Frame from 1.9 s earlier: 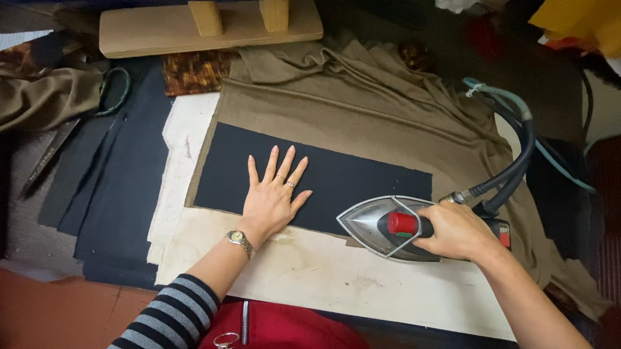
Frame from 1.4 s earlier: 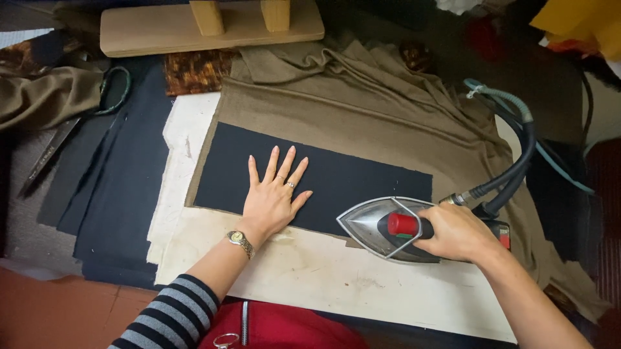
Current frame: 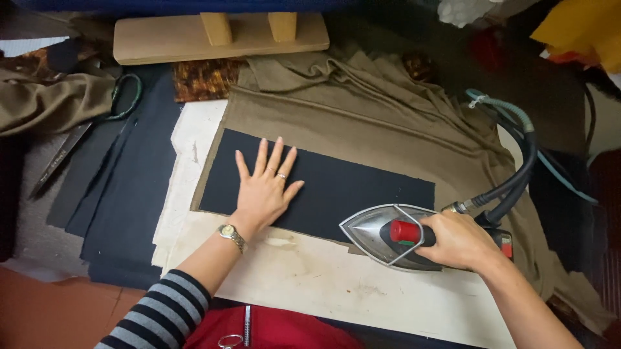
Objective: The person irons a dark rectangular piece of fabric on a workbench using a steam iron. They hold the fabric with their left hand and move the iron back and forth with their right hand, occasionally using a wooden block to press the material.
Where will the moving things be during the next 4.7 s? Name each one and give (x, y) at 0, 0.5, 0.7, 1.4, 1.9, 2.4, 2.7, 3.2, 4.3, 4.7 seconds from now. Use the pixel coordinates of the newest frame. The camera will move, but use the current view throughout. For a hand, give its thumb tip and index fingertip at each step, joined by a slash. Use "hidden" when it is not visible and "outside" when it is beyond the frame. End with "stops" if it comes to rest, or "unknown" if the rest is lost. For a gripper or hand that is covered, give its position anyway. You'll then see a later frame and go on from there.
steam iron with red-tipped handle: (414, 237) (415, 236) (415, 236) (414, 235) (413, 237) (415, 237) (418, 236) (414, 197) (413, 191) (411, 191)
left hand: (302, 183)/(296, 150) (309, 187)/(303, 154) (312, 192)/(306, 158) (312, 192)/(306, 159) (311, 191)/(306, 159) (311, 189)/(307, 158) (312, 187)/(308, 157) (312, 187)/(309, 156) (309, 186)/(303, 152) (128, 154)/(120, 132)
right hand: (418, 250)/(422, 244) (419, 249)/(422, 244) (420, 249)/(423, 244) (419, 249)/(422, 242) (419, 248)/(424, 247) (421, 253)/(425, 247) (428, 251)/(429, 243) (422, 205)/(425, 201) (417, 195)/(421, 191) (415, 196)/(426, 195)

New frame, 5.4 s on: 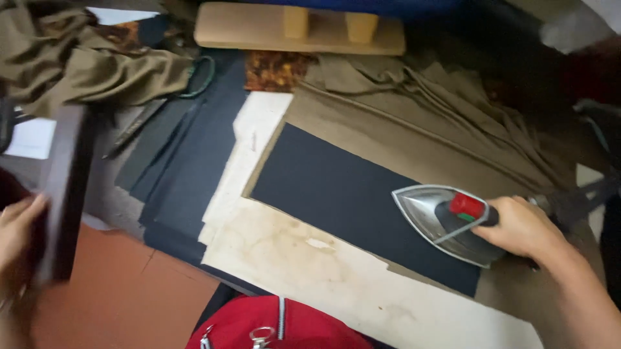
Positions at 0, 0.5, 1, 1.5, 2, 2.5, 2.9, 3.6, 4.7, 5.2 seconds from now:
dark brown wooden pressing block: (64, 194) (290, 224) (425, 264) (423, 263) (413, 284) (432, 268) (432, 275) (442, 269) (437, 277) (438, 265)
left hand: (53, 195)/(60, 212) (257, 253)/(270, 211) (397, 272)/(418, 245) (418, 266)/(412, 244) (393, 295)/(418, 268) (415, 285)/(430, 253) (415, 277)/(424, 264) (417, 279)/(439, 258) (407, 287)/(428, 266) (408, 274)/(430, 252)

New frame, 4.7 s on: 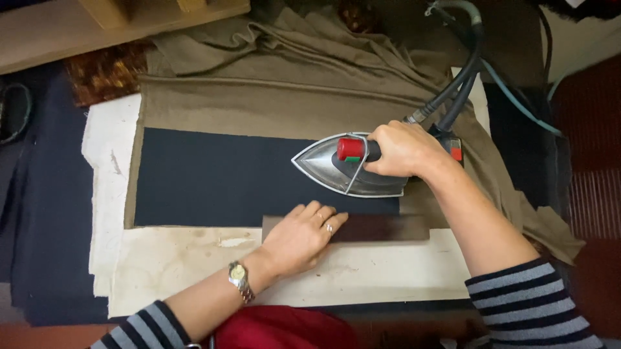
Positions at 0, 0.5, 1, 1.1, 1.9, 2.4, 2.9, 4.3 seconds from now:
dark brown wooden pressing block: (346, 228) (343, 216) (161, 174) (95, 143) (41, 152) stops
left hand: (329, 246)/(341, 219) (326, 235)/(337, 205) (150, 209)/(137, 173) (95, 183)/(69, 150) (275, 173)/(266, 140) stops

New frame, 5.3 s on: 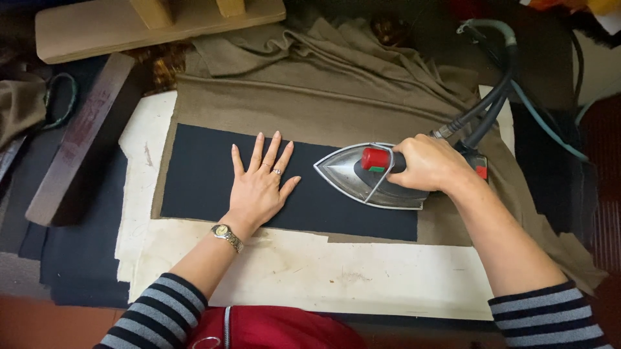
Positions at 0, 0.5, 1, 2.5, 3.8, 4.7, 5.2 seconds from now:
left hand: (299, 177)/(293, 144) (299, 177)/(294, 144) (299, 177)/(293, 144) (274, 171)/(260, 135) (263, 171)/(250, 135) (270, 166)/(255, 131) (275, 169)/(262, 134)

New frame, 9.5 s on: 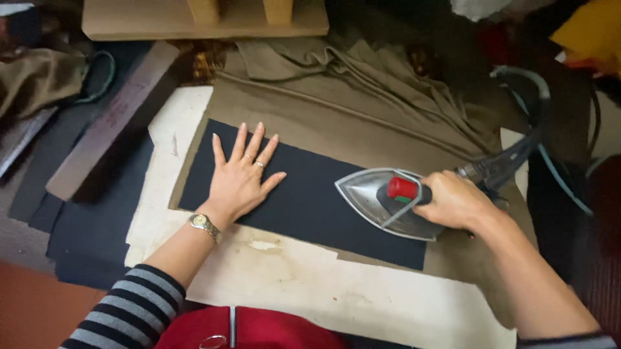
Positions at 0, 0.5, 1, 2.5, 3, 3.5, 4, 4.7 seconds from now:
steam iron with red-tipped handle: (408, 202) (415, 206) (342, 176) (333, 174) stops
dark brown wooden pressing block: (118, 122) (118, 122) (119, 118) (448, 256) (419, 240) (423, 237) (425, 239) (431, 246)
left hand: (285, 173)/(278, 136) (278, 168)/(267, 130) (150, 128)/(118, 92) (259, 140)/(258, 106) (256, 150)/(256, 124) stops
right hand: (414, 207)/(419, 204) (424, 211)/(426, 209) (342, 176)/(343, 167) (432, 257)/(480, 232) (401, 244)/(430, 215) (410, 243)/(434, 217) (412, 245)/(438, 218) (420, 248)/(447, 223)

